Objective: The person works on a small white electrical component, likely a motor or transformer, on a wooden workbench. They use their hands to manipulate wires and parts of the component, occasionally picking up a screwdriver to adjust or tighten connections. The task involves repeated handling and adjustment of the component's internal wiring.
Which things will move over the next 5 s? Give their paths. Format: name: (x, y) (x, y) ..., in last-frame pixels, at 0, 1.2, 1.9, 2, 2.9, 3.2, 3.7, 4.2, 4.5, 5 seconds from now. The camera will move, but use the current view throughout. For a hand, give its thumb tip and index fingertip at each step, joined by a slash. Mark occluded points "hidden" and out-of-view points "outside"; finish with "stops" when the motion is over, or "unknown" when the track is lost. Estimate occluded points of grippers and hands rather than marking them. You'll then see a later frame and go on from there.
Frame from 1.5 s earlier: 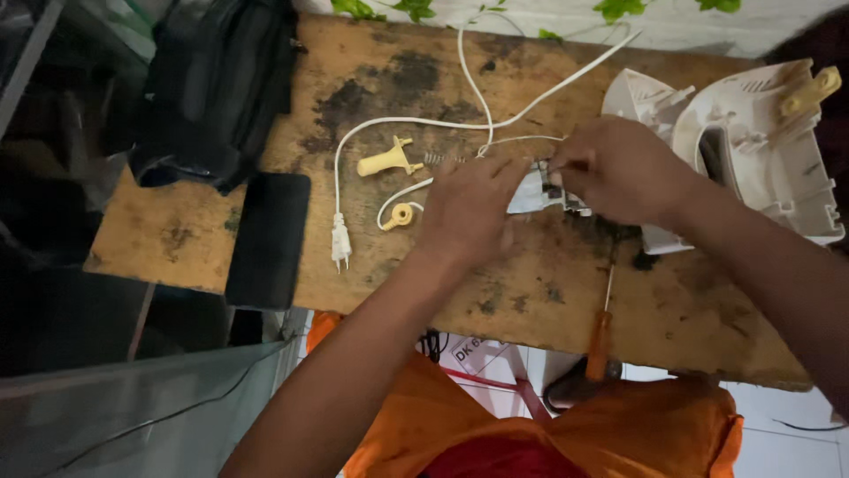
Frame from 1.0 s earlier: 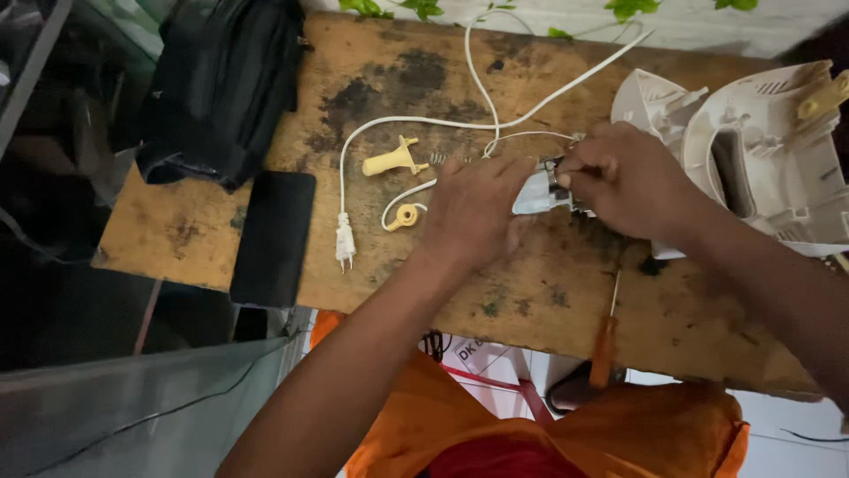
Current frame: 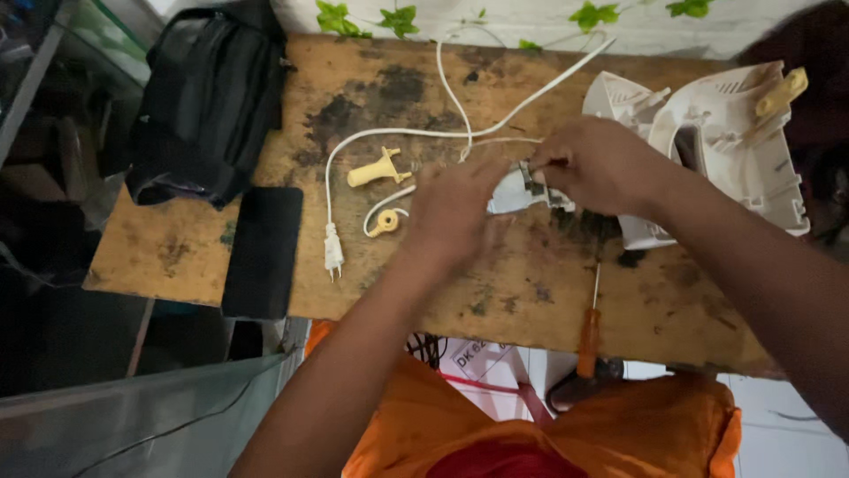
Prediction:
small electric motor assembly with wires and gears: (515, 190) (518, 200) (523, 181) (526, 173) (509, 178) (502, 186) (506, 186) (514, 189) (513, 186) (502, 182)
left hand: (501, 219)/(514, 164) (516, 194)/(517, 176) (516, 159)/(499, 168) (535, 201)/(521, 166) (509, 166)/(526, 145) (500, 167)/(502, 157) (521, 178)/(509, 184) (517, 168)/(507, 159) (507, 169)/(503, 170) (504, 154)/(498, 157)
right hand: (538, 173)/(536, 174) (569, 228)/(548, 157) (567, 184)/(544, 153) (566, 182)/(539, 143) (571, 196)/(575, 168) (569, 205)/(570, 192) (542, 193)/(545, 183) (548, 194)/(546, 188) (547, 199)/(555, 201) (545, 196)/(543, 179)

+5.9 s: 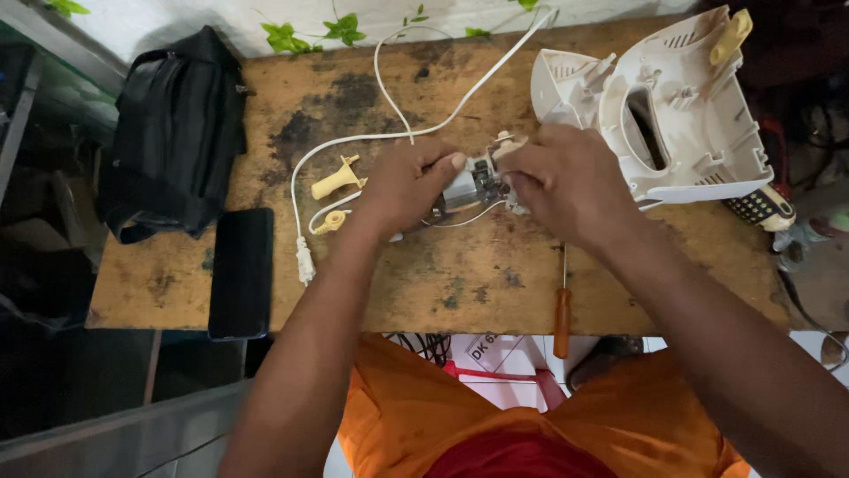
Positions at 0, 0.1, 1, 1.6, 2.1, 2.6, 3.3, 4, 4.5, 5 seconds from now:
small electric motor assembly with wires and gears: (467, 186) (466, 188) (453, 189) (450, 177) (455, 168) (456, 165) (456, 160) (454, 156) (456, 164) (456, 166)
left hand: (460, 159)/(464, 157) (462, 162)/(464, 158) (449, 224)/(443, 170) (431, 212)/(434, 145) (451, 202)/(444, 144) (451, 194)/(447, 140) (449, 187)/(441, 138) (446, 187)/(442, 140) (449, 190)/(442, 144) (446, 193)/(439, 148)
right hand: (511, 176)/(508, 173) (503, 175)/(505, 176) (471, 180)/(481, 183) (480, 162)/(491, 165) (489, 149)/(497, 165) (493, 153)/(500, 151) (482, 143)/(481, 141) (477, 137)/(475, 132) (478, 141)/(471, 135) (487, 141)/(477, 143)

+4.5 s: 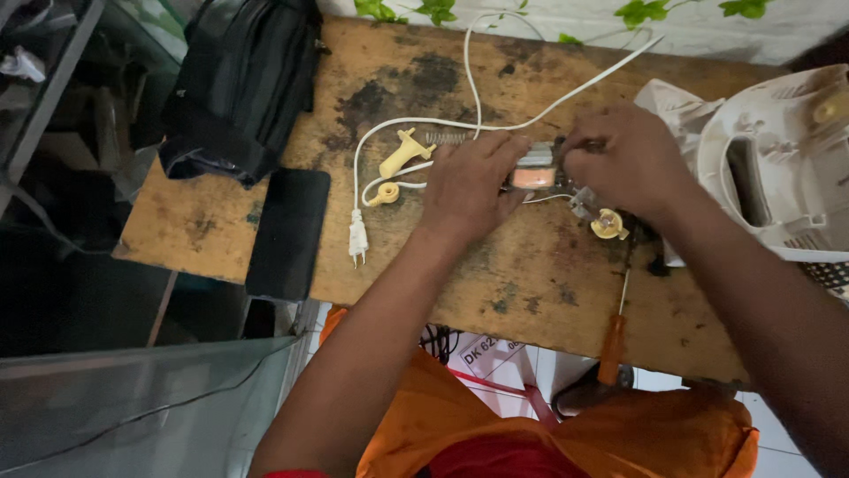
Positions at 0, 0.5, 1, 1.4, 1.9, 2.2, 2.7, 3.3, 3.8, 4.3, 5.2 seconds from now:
small electric motor assembly with wires and gears: (537, 169) (537, 170) (536, 172) (540, 174) (537, 171) (543, 173) (539, 184) (541, 201) stops
left hand: (520, 193)/(528, 146) (518, 195)/(529, 149) (517, 194)/(526, 150) (511, 195)/(530, 149) (521, 191)/(534, 140) (529, 205)/(539, 133) (538, 220)/(522, 155) (546, 235)/(524, 174) (527, 232)/(529, 171) (547, 234)/(536, 176) (547, 238)/(536, 176)
right hand: (570, 150)/(561, 143) (576, 152)/(563, 152) (556, 155)/(572, 159) (579, 168)/(579, 169) (559, 166)/(566, 151) (569, 172)/(569, 161) (575, 191)/(575, 177) (567, 199)/(587, 182) (561, 206)/(596, 160) (568, 208)/(582, 175) (569, 222)/(579, 172)

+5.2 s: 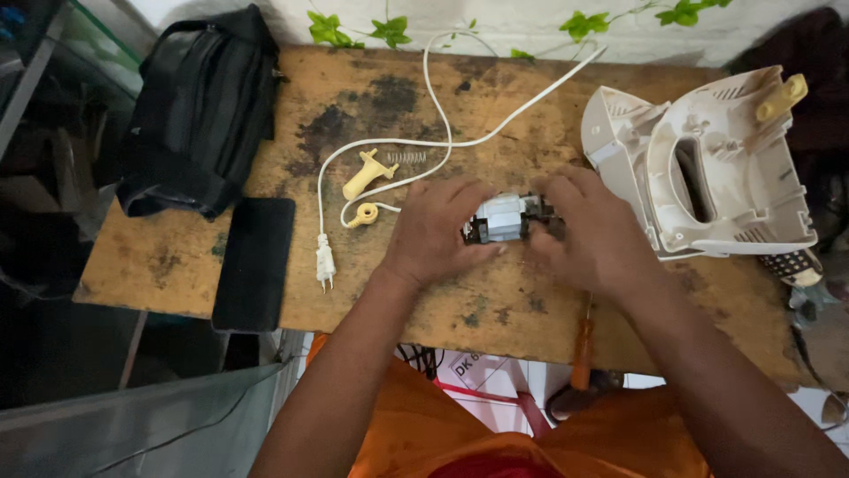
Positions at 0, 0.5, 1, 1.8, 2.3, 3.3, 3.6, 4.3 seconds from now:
left hand: (510, 251)/(494, 190) (502, 245)/(497, 188) (507, 249)/(493, 186) (508, 243)/(488, 187) (507, 245)/(487, 186) (441, 221)/(442, 217) (439, 261)/(437, 253) (439, 263)/(432, 254)
right hand: (532, 232)/(537, 183) (531, 227)/(531, 185) (554, 225)/(559, 186) (532, 204)/(540, 207) (535, 200)/(538, 205) (556, 211)/(553, 207) (561, 215)/(556, 205) (565, 215)/(567, 198)

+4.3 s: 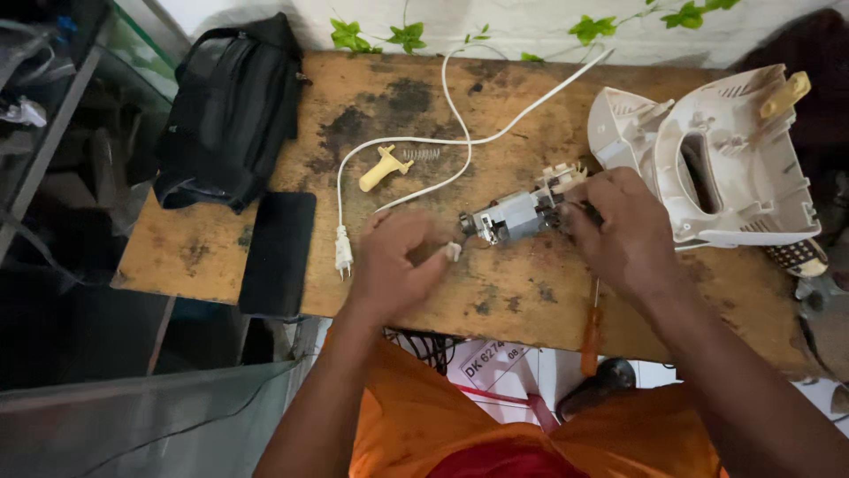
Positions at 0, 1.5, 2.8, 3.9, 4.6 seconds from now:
small electric motor assembly with wires and gears: (520, 215) (495, 176) (504, 175) (520, 171) (544, 150)
left hand: (451, 250)/(445, 242) (431, 200)/(436, 167) (478, 194)/(472, 180) (504, 164)/(513, 165) (562, 168)/(539, 139)
right hand: (572, 207)/(574, 192) (539, 178)/(536, 157) (565, 160)/(553, 131) (537, 141)/(539, 144) (559, 100)/(566, 107)

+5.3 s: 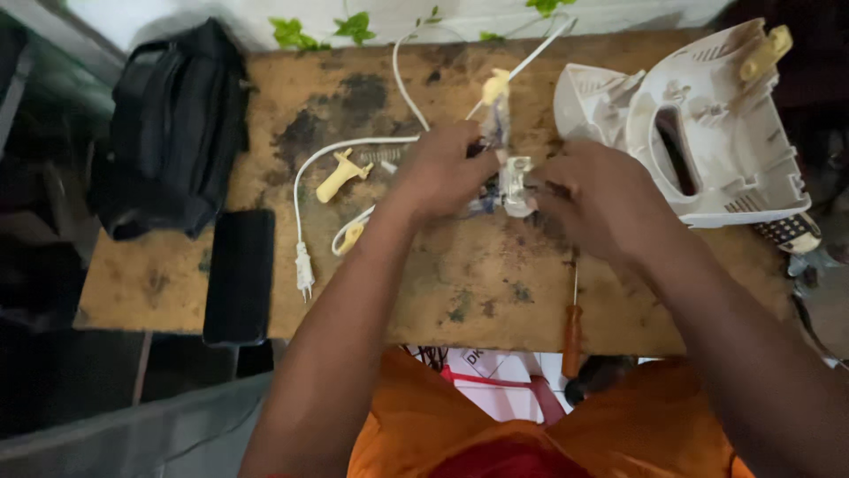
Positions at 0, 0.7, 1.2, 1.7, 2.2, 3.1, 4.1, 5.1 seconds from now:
small electric motor assembly with wires and gears: (496, 182) (507, 198) (495, 193) (498, 204) (480, 197) (478, 198) (468, 198) (475, 197)
left hand: (507, 156)/(491, 162) (525, 195)/(491, 193) (501, 182)/(491, 172) (499, 195)/(496, 144) (460, 186)/(462, 168) (462, 187)/(467, 180) (456, 184)/(465, 172) (472, 190)/(469, 167)
right hand: (539, 204)/(550, 194) (533, 233)/(536, 207) (504, 204)/(512, 202) (503, 210)/(520, 214) (496, 149)/(501, 146) (486, 203)/(487, 195) (492, 185)/(489, 180) (492, 206)/(499, 183)

